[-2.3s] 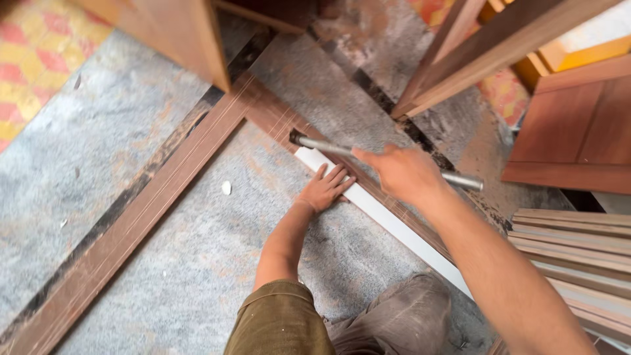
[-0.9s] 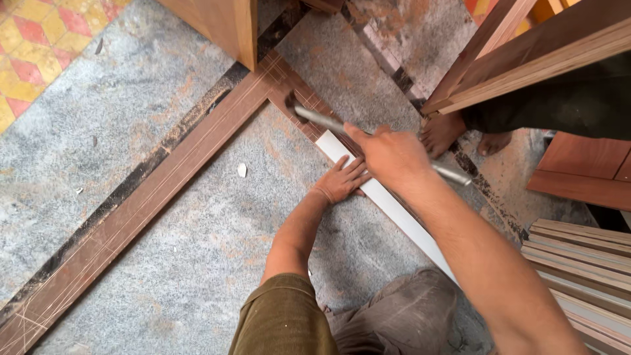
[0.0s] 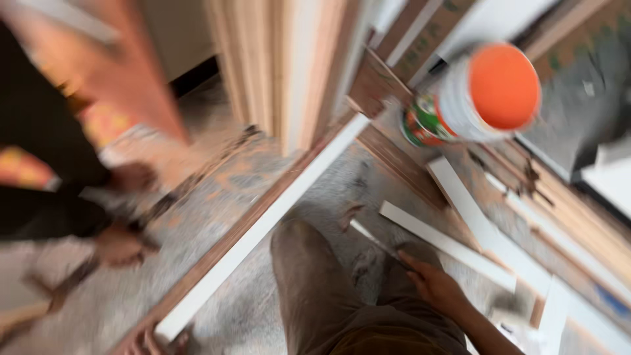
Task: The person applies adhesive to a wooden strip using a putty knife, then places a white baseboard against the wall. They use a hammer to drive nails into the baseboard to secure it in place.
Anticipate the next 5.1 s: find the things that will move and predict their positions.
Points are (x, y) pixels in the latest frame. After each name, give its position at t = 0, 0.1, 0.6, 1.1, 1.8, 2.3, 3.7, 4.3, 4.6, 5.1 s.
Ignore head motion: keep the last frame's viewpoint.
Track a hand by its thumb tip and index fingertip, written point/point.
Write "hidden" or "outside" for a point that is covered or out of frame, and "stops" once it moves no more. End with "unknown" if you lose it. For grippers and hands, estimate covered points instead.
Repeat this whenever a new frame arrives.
claw hammer with steel handle: (386, 248) (408, 241) (417, 269) (404, 231) (403, 214) (403, 214) (411, 207) (376, 203) (364, 196) (361, 196)
long white baseboard strip: (266, 225) (279, 209) (335, 159) (348, 154) (352, 151) (345, 154) (317, 179) (311, 180) (315, 175) (326, 169)
left hand: (184, 309)/(152, 302) (206, 286)/(174, 279) (386, 150)/(378, 128) (382, 148)/(374, 130) (382, 150)/(371, 135) (374, 150)/(362, 138) (375, 153)/(364, 141) (370, 156)/(361, 139) (370, 156)/(364, 140) (377, 151)/(373, 132)
right hand: (409, 275)/(403, 250) (430, 271)/(429, 248) (440, 270)/(439, 252) (427, 225)/(424, 224) (414, 137)/(424, 132) (391, 125)/(395, 125) (423, 207)/(424, 204) (390, 192)/(388, 192) (376, 185)/(378, 185) (371, 183)/(375, 185)

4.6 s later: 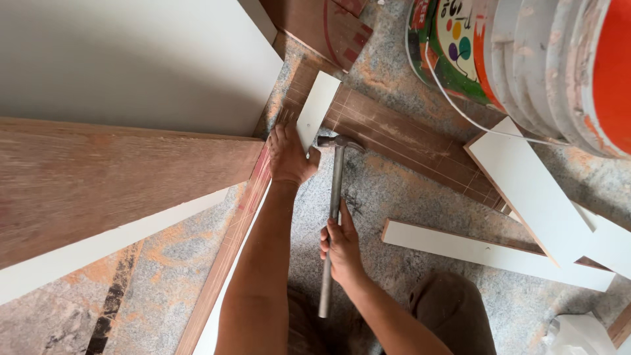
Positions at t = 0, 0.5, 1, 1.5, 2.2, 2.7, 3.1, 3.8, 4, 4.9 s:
claw hammer with steel handle: (334, 202) (331, 200) (368, 180) (356, 162) (386, 171) (354, 151) (349, 156) (390, 252) (387, 247) (445, 247)
long white baseboard strip: (245, 242) (249, 236) (254, 235) (256, 240) (253, 246) (259, 250) (255, 249) (299, 177) (297, 169) (261, 265)
left hand: (310, 150)/(291, 122) (314, 143)/(291, 114) (319, 139)/(291, 128) (317, 139)/(290, 130) (317, 139)/(290, 128) (322, 143)/(291, 123) (319, 143)/(291, 120) (351, 76)/(343, 70) (350, 76)/(339, 71) (325, 223)/(295, 208)
right hand: (328, 220)/(339, 197) (322, 216)/(336, 195) (370, 207)/(376, 185) (361, 189)/(362, 166) (375, 204)/(368, 187) (364, 187)/(363, 164) (368, 193)/(365, 171) (414, 282)/(410, 257) (415, 276)/(407, 252) (463, 286)/(475, 267)

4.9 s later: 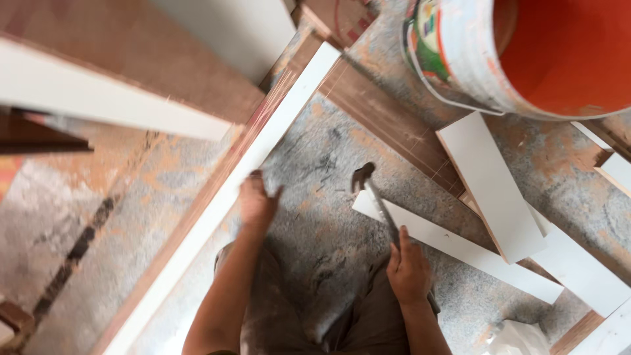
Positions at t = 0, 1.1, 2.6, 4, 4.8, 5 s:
claw hammer with steel handle: (386, 217) (388, 218) (294, 192) (318, 190) stops
long white baseboard strip: (222, 202) (222, 202) (222, 202) (221, 241) (220, 235) (219, 234)
left hand: (284, 186)/(258, 167) (244, 171)/(243, 167) (247, 173)/(234, 164) (262, 194)/(236, 180) (263, 188)/(238, 176) (263, 183)/(239, 174)
right hand: (393, 244)/(404, 227) (394, 246)/(412, 223) (309, 214)/(305, 194) (330, 220)/(332, 196) stops

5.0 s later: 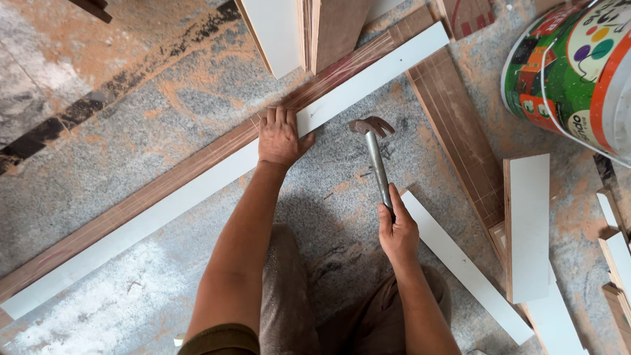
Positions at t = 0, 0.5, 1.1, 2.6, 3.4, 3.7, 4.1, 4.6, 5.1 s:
claw hammer with steel handle: (380, 174) (379, 169) (365, 156) (345, 136) (408, 189) (442, 168) (431, 165) (435, 166) (431, 159)
long white baseboard strip: (235, 167) (233, 166) (234, 166) (223, 166) (247, 136) stops
small nail: hidden hidden hidden hidden hidden hidden hidden (369, 145) (354, 66)
left hand: (313, 135)/(290, 113) (313, 134)/(287, 111) (314, 130)/(290, 108) (314, 135)/(292, 98) (322, 158)/(298, 128) (373, 151)/(371, 140) (373, 150)/(371, 147) (369, 143)/(374, 143) (357, 70)/(358, 66)
right hand: (380, 207)/(392, 186) (380, 203)/(391, 182) (371, 195)/(382, 173) (362, 177)/(362, 153) (396, 222)/(415, 201) (421, 196)/(440, 180) (413, 192)/(434, 176) (416, 192)/(438, 178) (414, 187)/(437, 172)

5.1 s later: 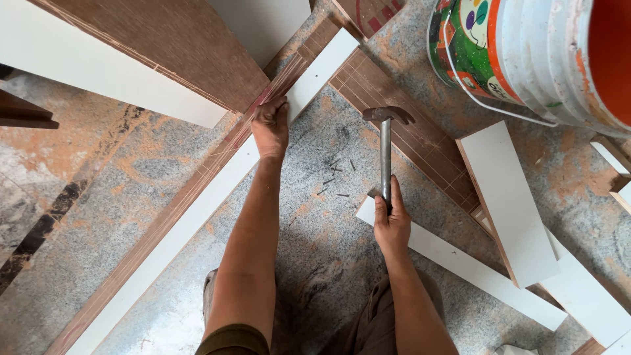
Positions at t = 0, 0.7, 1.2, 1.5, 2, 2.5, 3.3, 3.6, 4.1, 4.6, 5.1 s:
claw hammer with steel handle: (385, 166) (378, 166) (383, 165) (380, 164) (367, 163) (320, 141) (329, 144) (350, 159) (323, 152) (313, 149) (328, 132)
long white baseboard strip: (219, 192) (219, 192) (219, 192) (219, 192) (219, 192) (219, 192) (225, 202) (225, 200) (229, 204) (231, 200) (230, 195)
small nail: (283, 102) (297, 87) (277, 76) (279, 88) (281, 107) (284, 112) stops
left hand: (287, 104)/(286, 100) (300, 89)/(296, 80) (285, 75)/(281, 79) (279, 89)/(276, 90) (282, 108)/(282, 108) (286, 116)/(277, 104) (294, 137)/(265, 115) (294, 137)/(264, 120) (296, 140)/(268, 118) (293, 131)/(263, 108) (292, 134)/(261, 110)
right hand: (377, 198)/(395, 177) (372, 197)/(386, 176) (374, 196)/(389, 176) (372, 195)/(387, 175) (365, 199)/(378, 177) (337, 176)/(339, 152) (340, 179)/(344, 155) (350, 190)/(359, 170) (341, 189)/(337, 164) (331, 180)/(334, 157) (340, 176)/(344, 154)

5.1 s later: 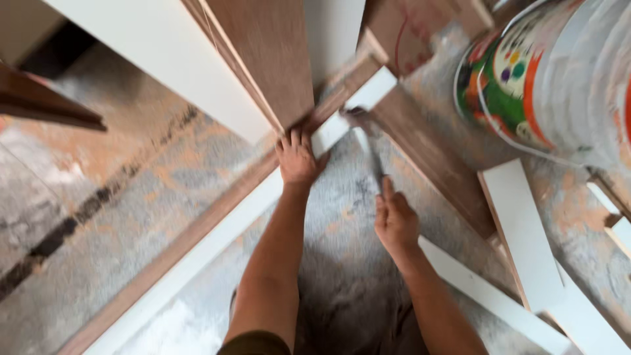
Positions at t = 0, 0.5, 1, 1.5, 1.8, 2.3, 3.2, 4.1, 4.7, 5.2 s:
claw hammer with steel handle: (373, 160) (397, 199) (423, 207) (422, 207) (419, 202) (406, 195) (407, 191) (403, 98) (416, 104) (406, 104)
long white baseboard strip: (246, 213) (237, 198) (237, 198) (237, 198) (237, 198) (237, 198) (237, 198) (237, 198) (280, 159) (276, 165)
small nail: hidden hidden hidden (373, 181) (366, 134) (385, 68) (385, 71) (382, 72) stops
left hand: (331, 159)/(305, 135) (325, 157)/(302, 136) (373, 191)/(371, 189) (372, 181)/(371, 180) (369, 141)/(363, 133) (386, 68)/(387, 64) (385, 69)/(385, 69) (377, 69)/(370, 55) (371, 96)/(352, 63) (370, 102)/(351, 70)
right hand: (380, 200)/(388, 180) (394, 234)/(408, 209) (413, 234)/(426, 212) (412, 235)/(425, 213) (409, 230)/(422, 210) (398, 223)/(410, 206) (400, 218)/(412, 201) (404, 136)/(417, 113) (413, 139)/(426, 119) (408, 141)/(417, 117)

